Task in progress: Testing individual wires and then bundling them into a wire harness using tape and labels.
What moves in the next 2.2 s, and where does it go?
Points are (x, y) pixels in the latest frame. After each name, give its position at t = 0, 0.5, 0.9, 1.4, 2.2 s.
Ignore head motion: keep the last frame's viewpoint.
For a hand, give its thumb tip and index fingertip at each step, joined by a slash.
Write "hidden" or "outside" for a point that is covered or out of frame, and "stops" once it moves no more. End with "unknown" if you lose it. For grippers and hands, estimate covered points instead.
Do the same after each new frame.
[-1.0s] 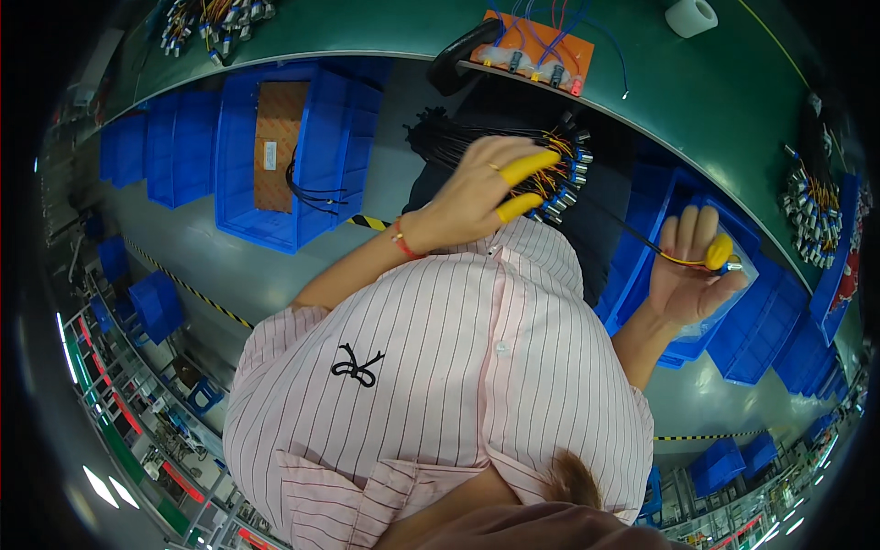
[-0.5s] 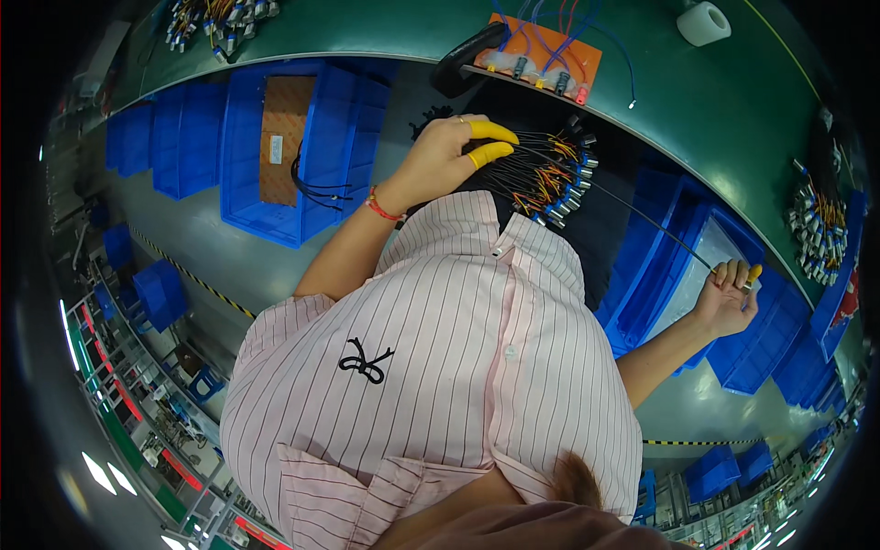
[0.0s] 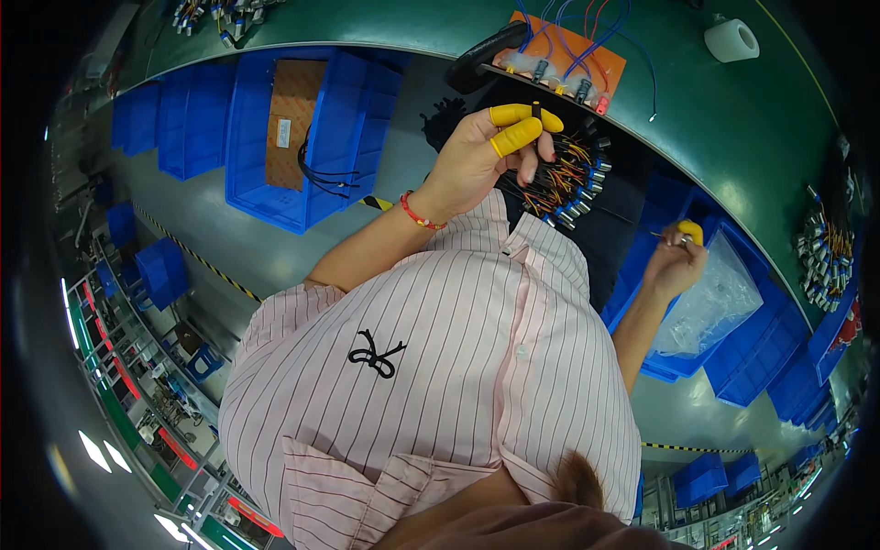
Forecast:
black wire with metal push-button end: (616, 220) (611, 194) (612, 196) (612, 197) (606, 214)
left hand: (527, 126)/(554, 124) (536, 114)/(560, 118) (533, 112)/(557, 116) (535, 107)/(557, 113) (557, 91)/(581, 126)
right hand: (694, 242)/(686, 225) (666, 204)/(654, 183) (665, 206)/(655, 183) (665, 207)/(655, 180) (679, 214)/(668, 192)

